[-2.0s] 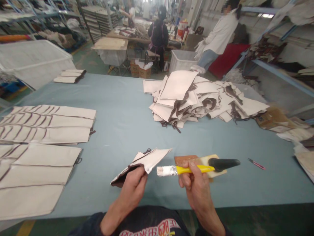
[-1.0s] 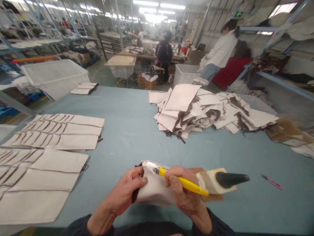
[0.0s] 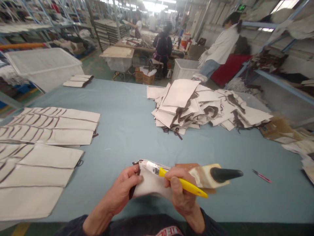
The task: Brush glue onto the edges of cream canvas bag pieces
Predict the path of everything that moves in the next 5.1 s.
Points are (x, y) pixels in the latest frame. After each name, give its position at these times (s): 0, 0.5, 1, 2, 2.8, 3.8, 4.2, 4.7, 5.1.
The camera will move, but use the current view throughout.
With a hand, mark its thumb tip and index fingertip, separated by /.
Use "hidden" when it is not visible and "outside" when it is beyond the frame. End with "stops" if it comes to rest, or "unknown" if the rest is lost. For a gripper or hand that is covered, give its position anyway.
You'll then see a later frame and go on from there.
yellow-handled glue brush: (175, 179) (180, 158) (179, 157) (173, 167) (174, 185) (166, 190) (187, 168) (158, 150) (171, 145)
cream canvas bag piece with brown trim: (153, 182) (153, 174) (149, 161) (150, 178) (139, 166) (136, 168) (135, 172) (138, 178) (155, 176)
left hand: (147, 177)/(152, 170) (143, 167)/(147, 162) (139, 163)/(145, 159) (140, 174)/(143, 170) (135, 183)/(142, 193) (141, 174)/(145, 176) (142, 187)/(148, 194) (140, 202)/(152, 209) (143, 201)/(154, 193)
right hand: (173, 175)/(167, 180) (179, 155)/(174, 155) (176, 154)/(172, 153) (171, 165)/(166, 166) (168, 176)/(163, 188) (162, 183)/(155, 187) (184, 164)/(177, 166) (152, 152)/(148, 153) (167, 144)/(163, 146)

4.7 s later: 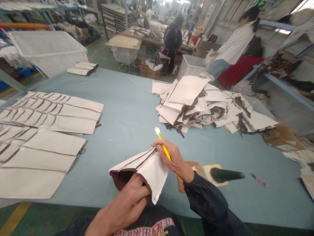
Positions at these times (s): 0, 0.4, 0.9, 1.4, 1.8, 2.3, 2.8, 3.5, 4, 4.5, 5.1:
yellow-handled glue brush: (163, 145) (177, 141) (188, 142) (178, 158) (180, 161) (195, 159) (180, 179) (176, 177) (178, 179) (174, 191) (165, 149)
cream canvas bag piece with brown trim: (142, 170) (160, 170) (165, 170) (163, 180) (163, 183) (154, 167) (143, 157) (144, 157) (146, 160) (144, 162) (148, 171)
left hand: (142, 194)/(154, 201) (147, 194)/(158, 187) (159, 164)/(160, 163) (153, 171)/(157, 166) (151, 171)/(155, 166) (149, 168)/(147, 178) (141, 171)/(144, 181) (142, 175)/(144, 185) (144, 180)/(144, 191) (143, 183)/(143, 194) (145, 193)/(147, 201)
right hand: (158, 147)/(153, 147) (173, 140)/(168, 142) (191, 142)/(180, 139) (179, 154)/(172, 159) (185, 161)/(176, 165) (199, 153)/(189, 159) (177, 170)/(170, 179) (185, 166)/(176, 177) (185, 166)/(178, 178) (175, 180)/(169, 192) (164, 153)/(159, 149)

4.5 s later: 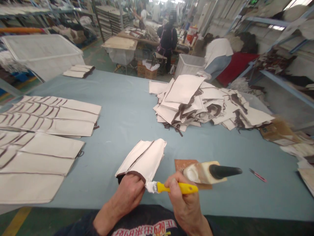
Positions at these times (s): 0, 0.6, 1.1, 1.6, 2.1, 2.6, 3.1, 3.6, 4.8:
yellow-handled glue brush: (171, 188) (162, 148) (169, 145) (174, 153) (180, 161) (178, 160) (186, 161) (174, 183) (184, 161)
cream canvas bag piece with brown trim: (142, 161) (146, 170) (155, 170) (162, 174) (158, 171) (156, 175) (157, 172) (145, 155) (147, 161)
left hand: (141, 182)/(142, 193) (143, 192)/(146, 200) (144, 185)/(150, 170) (159, 166)/(161, 165) (158, 168)/(162, 166) (155, 167)/(160, 165) (151, 166)/(151, 174) (145, 170)/(147, 178) (144, 169)/(146, 166)
right hand: (171, 177)/(167, 190) (161, 152)/(155, 148) (168, 148)/(163, 143) (175, 155)/(169, 150) (180, 158)/(172, 161) (178, 160)/(171, 162) (184, 157)/(176, 159) (172, 179)/(166, 186) (185, 158)/(177, 161)

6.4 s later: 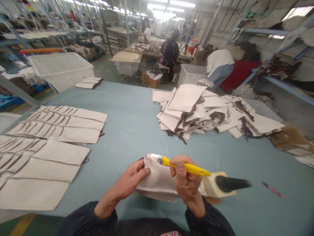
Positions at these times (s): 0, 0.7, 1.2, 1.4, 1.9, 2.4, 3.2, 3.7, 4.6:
yellow-handled glue brush: (179, 165) (174, 175) (190, 179) (179, 190) (187, 182) (185, 177) (171, 190) (185, 174) (194, 186)
cream canvas bag piece with brown trim: (158, 178) (158, 181) (156, 169) (154, 167) (154, 162) (152, 160) (151, 161) (152, 162) (152, 166)
left hand: (153, 169)/(158, 167) (154, 172)/(159, 174) (149, 179)/(151, 188) (148, 180)/(151, 190) (147, 179)/(150, 187) (147, 176)/(151, 183) (146, 179)/(148, 188) (148, 178)/(152, 186) (149, 179)/(149, 187)
right hand: (175, 161)/(167, 165) (173, 168)/(167, 172) (185, 175)/(176, 178) (177, 182)/(169, 189) (181, 177)/(173, 183) (179, 174)/(173, 180) (167, 182)/(162, 191) (187, 166)/(179, 174) (196, 179)/(184, 186)

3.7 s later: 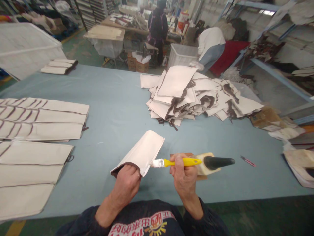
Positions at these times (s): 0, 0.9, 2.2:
yellow-handled glue brush: (176, 163) (185, 175) (160, 180)
cream canvas bag piece with brown trim: (142, 154) (142, 158) (151, 189)
left hand: (137, 171)/(143, 178) (139, 172)/(140, 179) (144, 183)/(146, 182)
right hand: (177, 156)/(170, 163) (186, 169)/(175, 176) (152, 185)/(146, 187)

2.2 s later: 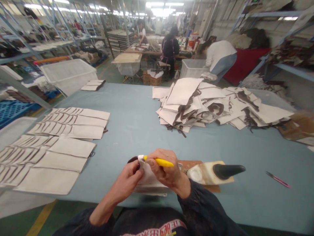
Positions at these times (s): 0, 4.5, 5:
cream canvas bag piece with brown trim: (184, 91) (184, 91) (177, 83)
left hand: (147, 170)/(148, 171) (168, 109)/(166, 108) (170, 91)/(169, 93)

